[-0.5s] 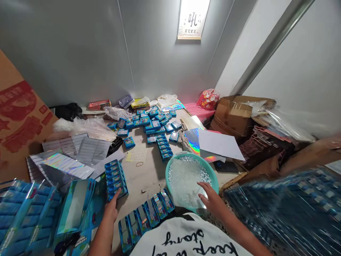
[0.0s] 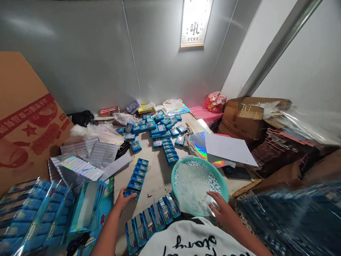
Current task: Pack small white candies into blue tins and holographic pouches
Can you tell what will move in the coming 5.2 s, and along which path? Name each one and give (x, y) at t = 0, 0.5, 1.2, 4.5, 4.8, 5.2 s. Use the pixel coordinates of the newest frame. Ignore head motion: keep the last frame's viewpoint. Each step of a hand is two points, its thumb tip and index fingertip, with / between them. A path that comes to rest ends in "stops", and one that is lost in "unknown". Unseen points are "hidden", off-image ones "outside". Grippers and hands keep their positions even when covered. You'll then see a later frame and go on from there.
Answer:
strip of blue tins: (137, 178) (139, 174) (138, 179) (166, 207) stops
white-backed holographic sheet: (230, 149) (230, 149) (230, 149) (245, 138) (247, 138) (256, 133)
left hand: (136, 192)/(130, 187) (132, 184)/(133, 183) (127, 192)/(129, 190) unknown
right hand: (210, 203)/(206, 194) (208, 195)/(206, 185) (201, 193)/(201, 187) (247, 141)/(241, 141) (243, 137)/(239, 137) (245, 135)/(239, 136)

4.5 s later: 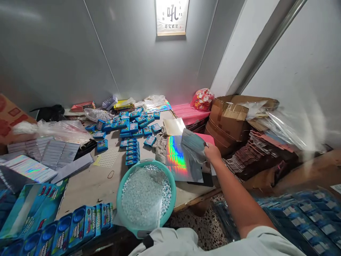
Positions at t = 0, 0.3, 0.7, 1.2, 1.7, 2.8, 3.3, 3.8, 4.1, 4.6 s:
white-backed holographic sheet: (196, 146) (194, 146) (200, 142) (206, 131) (212, 127) (192, 130) (199, 149) (195, 154) stops
right hand: (206, 147)/(203, 147) (202, 142)/(200, 142) (202, 141)/(198, 141) (215, 133)/(211, 133) (214, 119)/(211, 121) (208, 135)/(202, 135) (194, 173)/(192, 177) (190, 141)/(192, 134) (190, 142)/(190, 137) (191, 143)/(188, 141)

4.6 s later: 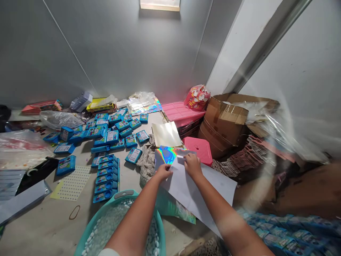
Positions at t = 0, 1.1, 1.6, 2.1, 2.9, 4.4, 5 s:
white-backed holographic sheet: (196, 191) (191, 180) (195, 185) (199, 187) (194, 194) (195, 205) (195, 210)
clear plastic film: hidden hidden hidden hidden (203, 167) (205, 172) (205, 174)
left hand: (175, 167)/(174, 167) (173, 170)/(174, 161) (173, 162)/(172, 161) (175, 163)/(174, 164) (193, 155)/(189, 155) unknown
right hand: (187, 161)/(183, 158) outside (256, 232)/(245, 227) (209, 171)/(210, 166) (210, 189)/(204, 189) (199, 183)/(198, 186) (200, 190)/(199, 192)

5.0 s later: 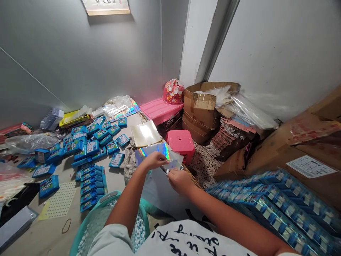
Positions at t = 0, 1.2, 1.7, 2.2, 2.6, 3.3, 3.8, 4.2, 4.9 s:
clear plastic film: (173, 163) (173, 164) (173, 165) (170, 171) (170, 165) (170, 164) (172, 167) (173, 169) (162, 162)
right hand: (170, 176)/(170, 179) (172, 189)/(172, 190) (173, 189)/(173, 191) (171, 201)/(173, 201) (168, 173)/(173, 180) (166, 175)/(166, 177) (167, 178)/(167, 182) (168, 179)/(168, 184) (166, 187)/(171, 194)

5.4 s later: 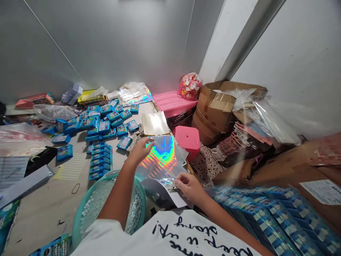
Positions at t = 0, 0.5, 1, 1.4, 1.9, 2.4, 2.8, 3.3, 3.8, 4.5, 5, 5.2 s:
white-backed holographic sheet: (166, 193) (186, 210) (234, 219) outside outside hidden hidden hidden hidden hidden outside outside
left hand: (154, 144)/(155, 141) (175, 198)/(178, 199) (204, 247)/(215, 249) outside outside unknown
right hand: (175, 181)/(180, 186) (192, 195)/(195, 199) outside outside unknown

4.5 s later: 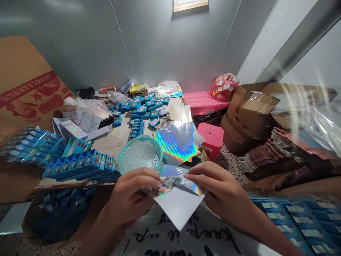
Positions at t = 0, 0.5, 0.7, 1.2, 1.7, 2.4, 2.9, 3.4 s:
white-backed holographic sheet: (177, 191) (171, 187) (179, 186) (172, 205) (175, 196) (176, 183) stops
left hand: (158, 198)/(160, 186) (169, 194)/(174, 190) (166, 192)/(173, 191) (168, 212)/(176, 207) (174, 214)/(179, 213) (179, 203)/(183, 201) (183, 201)/(176, 198) (180, 200)/(173, 201)
right hand: (196, 182)/(184, 179) (185, 190)/(176, 184) (182, 191)/(175, 187) (184, 197)/(184, 202) (183, 186)/(178, 183) (186, 181)/(182, 180) (186, 183)/(178, 181) (180, 202)/(177, 209)

